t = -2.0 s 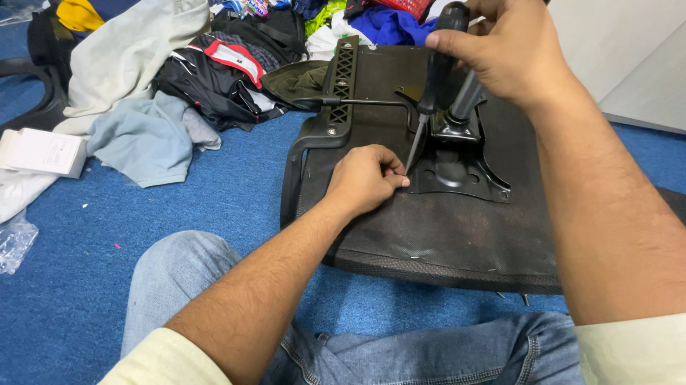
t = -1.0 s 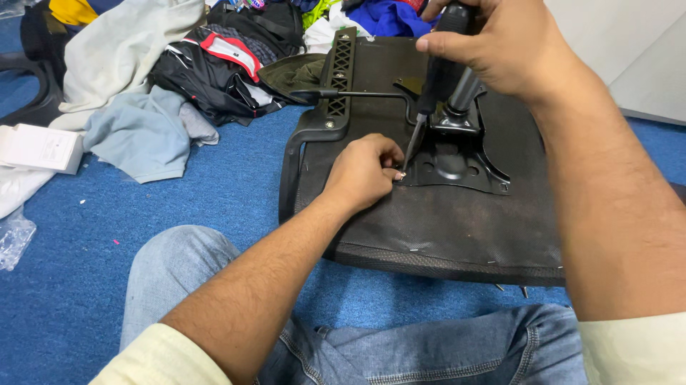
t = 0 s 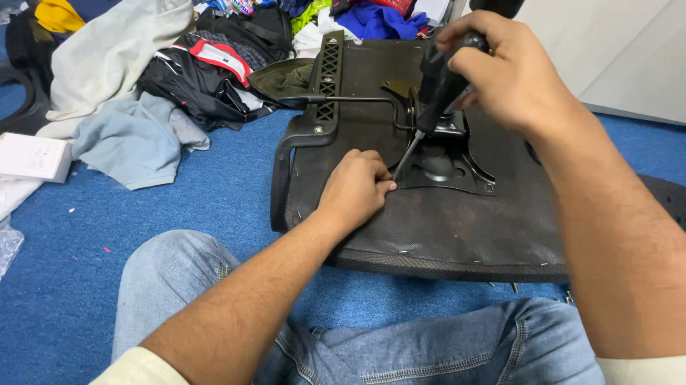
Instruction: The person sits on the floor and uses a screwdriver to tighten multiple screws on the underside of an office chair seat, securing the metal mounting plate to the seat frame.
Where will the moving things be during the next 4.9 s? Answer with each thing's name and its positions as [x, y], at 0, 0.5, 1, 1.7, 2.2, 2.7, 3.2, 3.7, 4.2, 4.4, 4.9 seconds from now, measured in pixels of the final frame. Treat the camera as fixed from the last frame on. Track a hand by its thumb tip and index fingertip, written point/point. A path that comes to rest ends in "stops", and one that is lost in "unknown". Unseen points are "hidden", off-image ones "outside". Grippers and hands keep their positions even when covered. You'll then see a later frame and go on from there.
black-handled screwdriver: [435, 107] [432, 101] [432, 99] [434, 96] [436, 100] [450, 92] [452, 91] [447, 94] [450, 96] [450, 96] [448, 101]
small silver screw: [392, 182] [394, 181] [392, 178] [399, 180] [395, 180] [405, 176] stops
right hand: [453, 58]/[440, 44] [426, 50]/[442, 49] [429, 51]/[451, 58] [430, 33]/[447, 42] [431, 46]/[444, 46] [446, 50]/[447, 28] [455, 51]/[448, 41] [460, 57]/[455, 73] [447, 50]/[462, 47] [448, 52]/[444, 55] [442, 51]/[465, 48]

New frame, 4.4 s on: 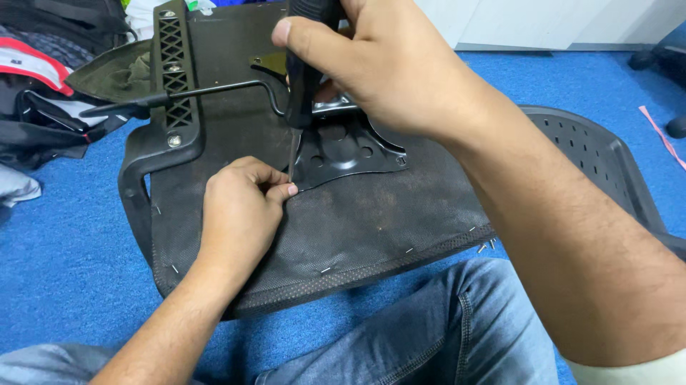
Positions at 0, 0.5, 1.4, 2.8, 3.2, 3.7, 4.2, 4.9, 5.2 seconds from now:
black-handled screwdriver: [302, 88] [308, 91] [295, 82] [300, 94] [293, 91] [291, 103] [290, 94] [271, 98] [302, 76]
small silver screw: [292, 184] [290, 187] [272, 195] [272, 195] [272, 195] [272, 195] [267, 193] [272, 188] [264, 187]
left hand: [293, 186]/[283, 183] [292, 192]/[280, 185] [344, 93]/[334, 104] [339, 106]/[331, 112] [327, 108]/[308, 128] [334, 138]/[321, 125] [281, 189]/[266, 183] [285, 184]/[270, 170] [280, 186]/[268, 169]
right hand: [275, 27]/[281, 30] [277, 23]/[310, 16] [264, 18]/[308, 21] [284, 74]/[307, 55] [276, 58]/[301, 47] [266, 19]/[267, 24] outside/[265, 17] outside/[236, 15] outside

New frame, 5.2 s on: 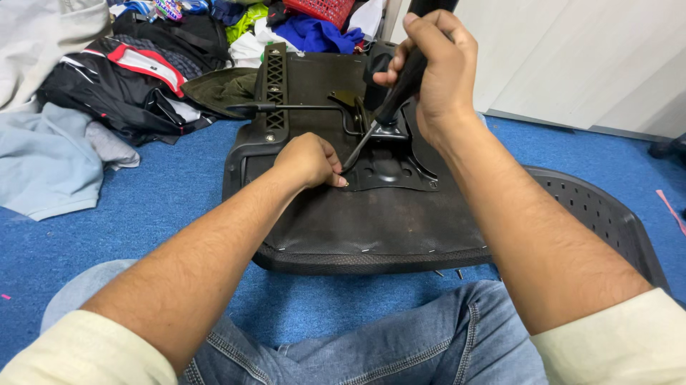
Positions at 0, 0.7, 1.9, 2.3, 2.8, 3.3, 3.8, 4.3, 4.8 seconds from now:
black-handled screwdriver: [397, 96] [397, 108] [389, 112] [377, 110] [371, 107] [377, 109] [378, 120] [377, 122] [385, 120]
left hand: [343, 186]/[334, 171] [343, 185]/[336, 172] [345, 183]/[338, 173] [353, 164]/[362, 134] [394, 117]/[388, 128] [398, 138]/[385, 133] [387, 186]/[373, 163] [352, 189]/[347, 185] [353, 188]/[349, 187]
right hand: [411, 13]/[416, 40] [417, 33]/[416, 55] [407, 42]/[402, 63] [379, 37]/[379, 52] [373, 40]/[367, 54] [390, 27]/[378, 57] [388, 37]/[379, 71] [401, 42]/[384, 68] [423, 37]/[407, 62]

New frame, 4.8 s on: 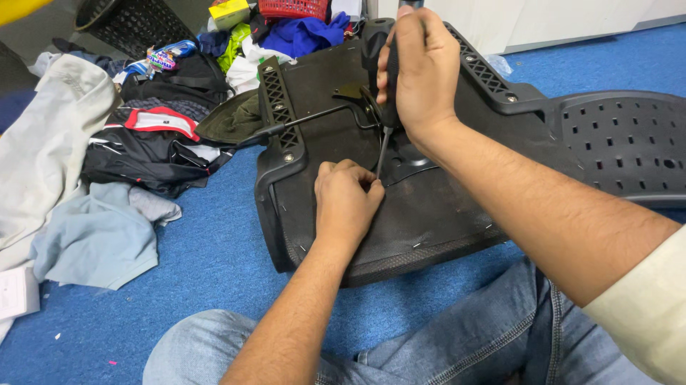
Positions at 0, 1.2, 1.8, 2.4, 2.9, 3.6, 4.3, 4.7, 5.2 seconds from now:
black-handled screwdriver: [390, 109] [376, 110] [375, 105] [366, 112] [371, 109] [376, 107] [379, 98] [382, 100] [386, 103]
left hand: [378, 184]/[374, 184] [383, 180]/[370, 183] [381, 180]/[371, 175] [380, 181]/[369, 182] [378, 181]/[370, 181] [376, 183]/[375, 179] [408, 90]/[397, 115] [409, 105]/[407, 107] [414, 109]/[407, 122]
right hand: [404, 11]/[394, 42] [348, 45]/[356, 41] [354, 66]/[372, 46] [344, 91]/[353, 77] [362, 85]/[352, 68] [358, 76]/[380, 48] [362, 67]/[391, 55] [373, 99]/[376, 64] [372, 107]/[375, 58]

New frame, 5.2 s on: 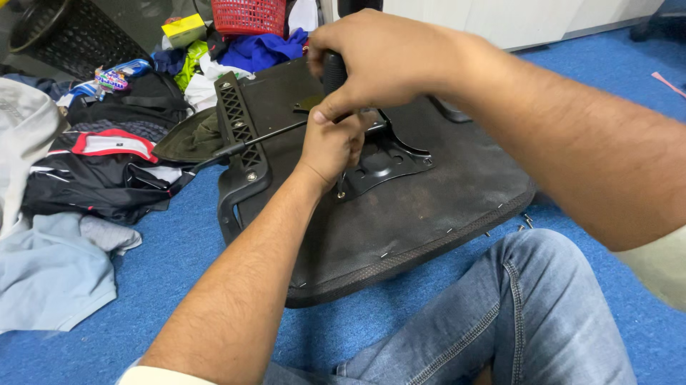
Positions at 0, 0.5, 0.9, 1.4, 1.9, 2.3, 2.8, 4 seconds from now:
black-handled screwdriver: [338, 113] [339, 124] [336, 119] [330, 123] [330, 125] [324, 133] [337, 120] [338, 131]
left hand: [368, 117]/[361, 129] [341, 189]/[332, 171] [335, 198]/[331, 193] [342, 196]/[331, 194] [334, 192]/[331, 191] [336, 191]/[329, 192] [333, 194]/[333, 191] [328, 196]/[330, 193]
right hand: [322, 118]/[321, 71] [334, 123]/[336, 92] [350, 118]/[312, 69] [350, 124]/[318, 107] [332, 137]/[302, 91] [330, 138]/[306, 113] [350, 129]/[320, 82] [331, 130]/[359, 106]

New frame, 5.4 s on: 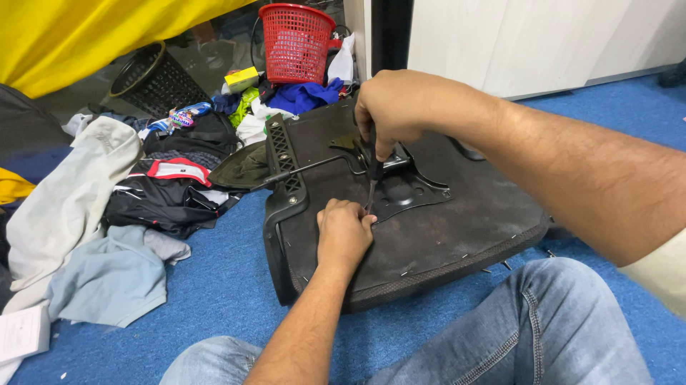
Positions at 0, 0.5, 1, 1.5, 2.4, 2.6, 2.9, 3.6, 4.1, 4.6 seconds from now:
black-handled screwdriver: [375, 158] [368, 164] [372, 162] [375, 164] [372, 160] [372, 160] [374, 162] [379, 156] [381, 160] [413, 151]
left hand: [374, 218]/[365, 220] [371, 216]/[364, 217] [371, 217]/[365, 220] [368, 219]/[364, 221] [373, 216]/[364, 216] [370, 216]/[364, 218] [369, 216]/[364, 216] [370, 216]/[368, 217] [367, 219]/[366, 221] [354, 218]/[360, 218]
right hand: [388, 160]/[376, 140] [367, 168]/[345, 119] [367, 155]/[386, 137] [371, 155]/[392, 138] [358, 142]/[379, 128] [379, 153]/[365, 127] [369, 161]/[374, 144] [387, 152]/[385, 139] [375, 144]/[404, 138] [406, 135]/[437, 127]

